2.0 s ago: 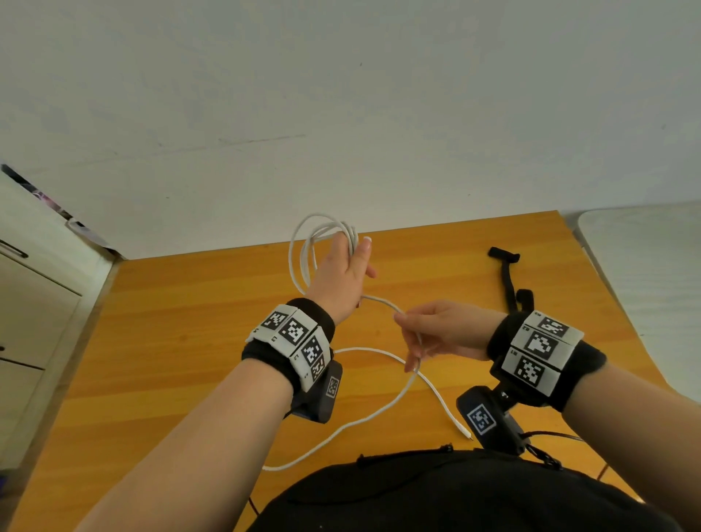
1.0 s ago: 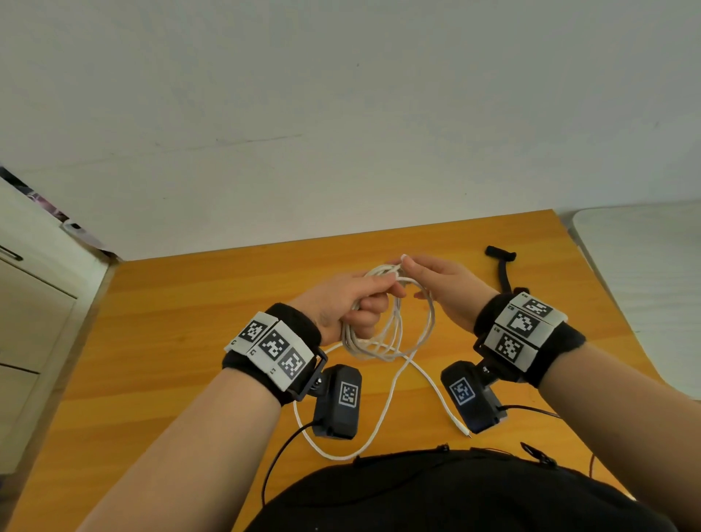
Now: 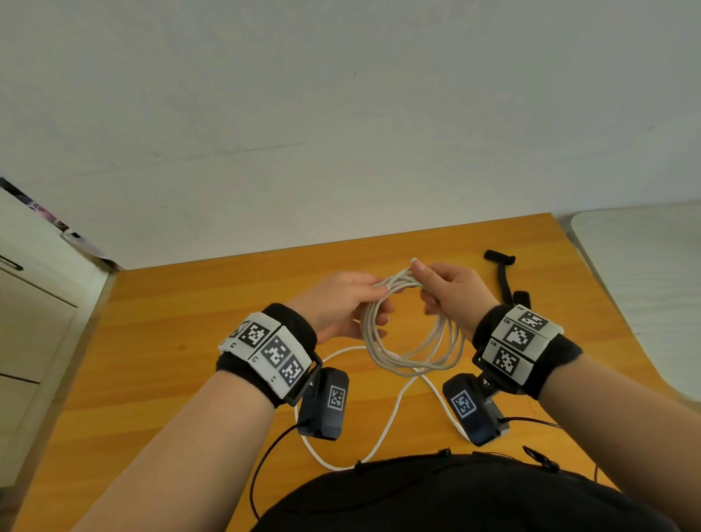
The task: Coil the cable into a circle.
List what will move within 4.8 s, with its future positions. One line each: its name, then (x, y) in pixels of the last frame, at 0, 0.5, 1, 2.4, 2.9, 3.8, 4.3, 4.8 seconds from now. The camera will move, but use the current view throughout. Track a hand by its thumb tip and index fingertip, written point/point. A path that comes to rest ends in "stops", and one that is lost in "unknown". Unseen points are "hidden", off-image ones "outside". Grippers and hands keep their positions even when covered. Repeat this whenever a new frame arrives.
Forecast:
white cable: (412, 324) (413, 325) (408, 325) (367, 255) (370, 248) (377, 271) (375, 293) (393, 298)
left hand: (389, 285)/(402, 293) (395, 277)/(401, 297) (391, 265)/(400, 300) (357, 240)/(370, 258) (373, 245)/(383, 268) (382, 267)/(386, 287) (372, 263)/(375, 288) (399, 264)/(395, 288)
right hand: (410, 259)/(404, 282) (411, 259)/(416, 287) (408, 257)/(411, 281) (396, 321)/(377, 311) (391, 316)/(379, 305) (386, 316)/(406, 304) (409, 274)/(417, 276) (409, 250)/(414, 253)

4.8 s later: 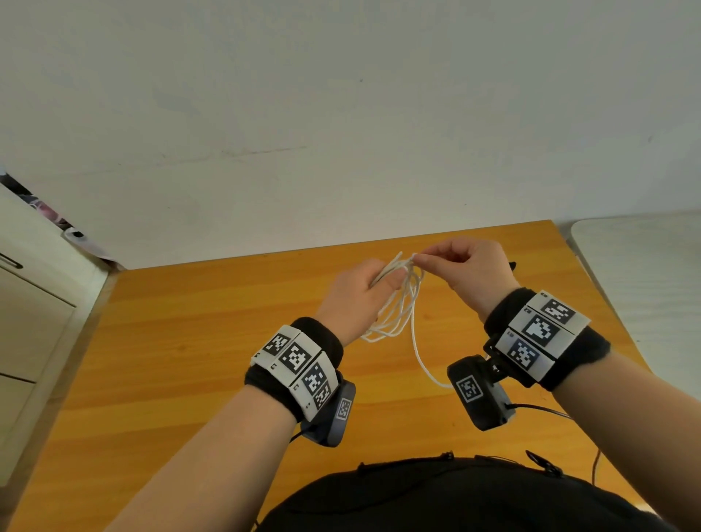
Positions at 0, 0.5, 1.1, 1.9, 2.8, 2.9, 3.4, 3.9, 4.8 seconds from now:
white cable: (396, 301) (397, 299) (386, 280) (388, 274) (398, 241) (395, 244) (406, 270) (421, 318) (405, 330)
left hand: (403, 266)/(399, 291) (389, 249)/(393, 280) (336, 224)/(360, 252) (362, 244)/(380, 254) (411, 237)/(417, 250) (410, 242)/(416, 253) (420, 266)/(422, 275) (426, 289)/(431, 301) (379, 264)/(392, 296)
right hand: (413, 253)/(418, 256) (425, 243)/(424, 252) (431, 268)/(425, 274) (419, 337)/(407, 307) (424, 322)/(412, 316) (426, 325)/(414, 317) (441, 327)/(424, 326) (438, 297)/(447, 292) (420, 274)/(403, 292)

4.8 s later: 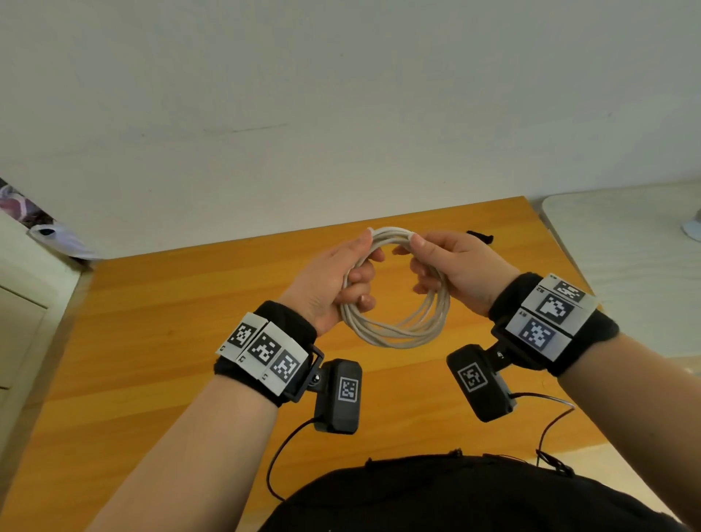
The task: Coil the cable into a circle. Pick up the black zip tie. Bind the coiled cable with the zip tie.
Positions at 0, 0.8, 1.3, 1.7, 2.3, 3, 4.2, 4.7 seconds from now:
white cable: (394, 290) (420, 317) (461, 310) (497, 291) (477, 283) (453, 273) (396, 287) (402, 289)
black strap tie: (483, 238) (483, 238) (483, 238) (483, 238) (483, 238) (497, 259) (418, 272) (399, 292)
left hand: (368, 227)/(381, 257) (404, 250)/(420, 275) (451, 248)/(462, 287) (488, 243)/(489, 268) (462, 247)/(465, 269) (445, 238)/(449, 263) (394, 238)/(391, 259) (412, 253)/(394, 271)
right hand: (407, 236)/(391, 256) (425, 257)/(421, 276) (473, 250)/(464, 262) (501, 242)/(499, 261) (506, 254)/(497, 268) (480, 226)/(474, 216) (409, 253)/(415, 246) (403, 266)/(405, 269)

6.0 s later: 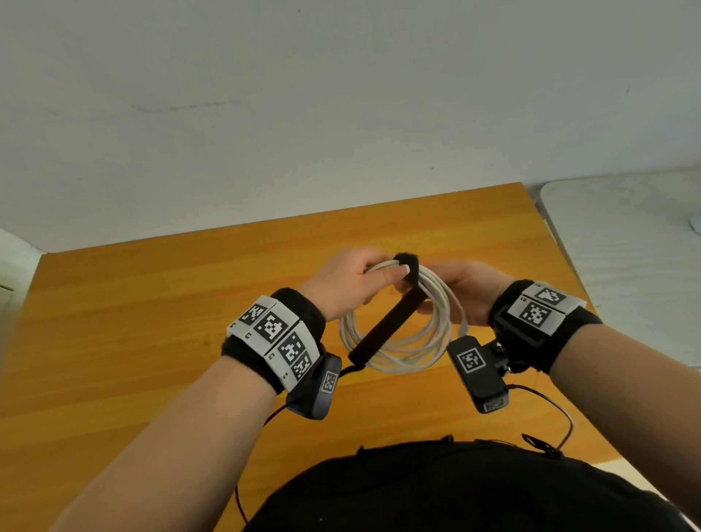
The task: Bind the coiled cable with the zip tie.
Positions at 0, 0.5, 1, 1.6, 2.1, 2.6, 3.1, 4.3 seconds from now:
white cable: (399, 319) (404, 306) (391, 336) (384, 311) (366, 305) (400, 312) (401, 314) (389, 330)
black strap tie: (400, 310) (416, 289) (404, 275) (380, 261) (384, 302) (417, 318) (413, 311) (408, 278)
left hand: (405, 265)/(403, 279) (405, 259)/(396, 281) (404, 285)/(396, 307) (377, 251)/(378, 275) (370, 255)/(360, 283) (405, 260)/(389, 284) (409, 263)/(394, 286) (409, 283)/(395, 308)
right hand: (413, 278)/(391, 284) (406, 251)/(414, 260) (382, 255)/(405, 254) (386, 267)/(377, 265) (414, 237)/(401, 230) (396, 269)/(379, 300) (404, 271)/(384, 288) (399, 246)/(404, 255)

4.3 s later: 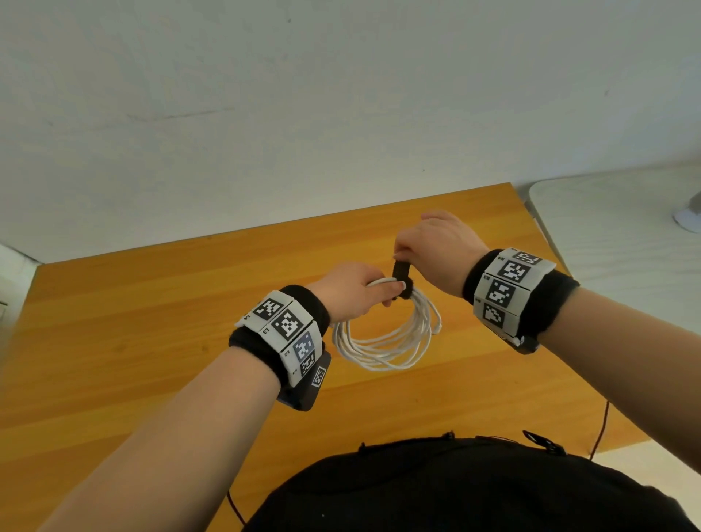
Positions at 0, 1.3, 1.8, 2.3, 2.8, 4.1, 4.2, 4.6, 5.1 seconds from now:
white cable: (384, 327) (373, 282) (359, 271) (367, 269) (385, 298) (386, 336) (381, 337) (380, 328) (384, 317)
black strap tie: (402, 275) (381, 262) (371, 255) (371, 265) (389, 295) (413, 261) (411, 267) (393, 262) (382, 275)
left hand: (403, 280)/(390, 305) (368, 235)/(371, 262) (334, 229)/(348, 250) (354, 226)/(355, 255) (390, 255)/(373, 279) (406, 292)/(394, 293) (403, 292)/(390, 294) (380, 273)/(371, 282) (382, 265)/(367, 273)
right hand: (392, 245)/(398, 254) (386, 291)/(402, 283) (408, 270)/(401, 265) (405, 279)/(413, 284) (382, 286)/(386, 268) (414, 251)/(425, 233) (413, 245)/(424, 229) (385, 270)/(389, 258) (384, 286)/(380, 280)

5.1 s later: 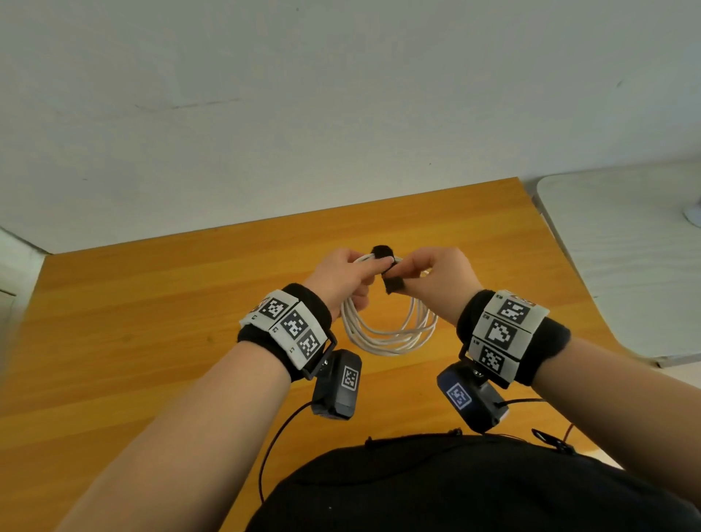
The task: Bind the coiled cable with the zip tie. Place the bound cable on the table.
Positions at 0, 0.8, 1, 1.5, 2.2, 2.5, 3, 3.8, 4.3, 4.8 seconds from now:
white cable: (389, 309) (387, 309) (393, 311) (401, 322) (388, 312) (379, 305) (373, 299) (369, 308) (438, 283) (471, 232)
black strap tie: (388, 268) (410, 279) (420, 279) (430, 290) (389, 262) (376, 256) (377, 251) (373, 241) (438, 200) (490, 164)
left hand: (388, 257)/(373, 266) (411, 280)/(397, 265) (417, 291)/(406, 270) (433, 281)/(414, 285) (381, 244)/(379, 264) (366, 238)/(373, 260) (366, 234)/(371, 243) (358, 218)/(359, 245) (416, 189)/(426, 206) (435, 193)/(450, 196)
right hand: (389, 279)/(385, 272) (398, 266)/(385, 292) (406, 277)/(395, 287) (410, 248)/(416, 249) (389, 262)/(388, 254) (389, 249)/(378, 237) (375, 247)/(366, 228) (363, 238)/(351, 221) (438, 194)/(425, 185) (504, 162)/(486, 166)

